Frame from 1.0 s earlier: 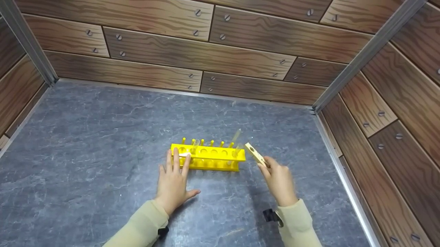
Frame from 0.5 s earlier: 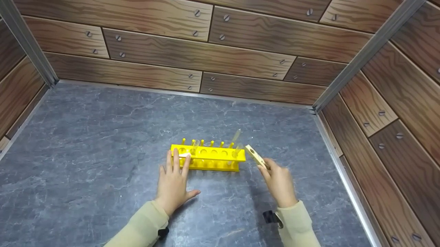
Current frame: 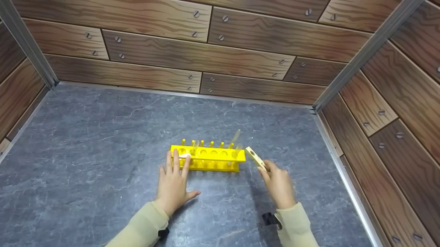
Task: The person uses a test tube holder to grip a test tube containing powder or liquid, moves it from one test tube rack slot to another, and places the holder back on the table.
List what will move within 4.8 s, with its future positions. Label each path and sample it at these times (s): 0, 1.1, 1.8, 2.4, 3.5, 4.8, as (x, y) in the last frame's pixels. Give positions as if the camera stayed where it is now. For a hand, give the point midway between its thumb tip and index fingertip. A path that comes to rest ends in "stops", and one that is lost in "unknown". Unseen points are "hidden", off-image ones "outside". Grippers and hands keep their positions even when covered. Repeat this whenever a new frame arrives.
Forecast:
wooden test tube holder: (256, 158) (258, 164) (259, 167) (259, 171) (258, 173) (255, 175)
right hand: (265, 167) (266, 171) (267, 174) (267, 177) (266, 180) (263, 185)

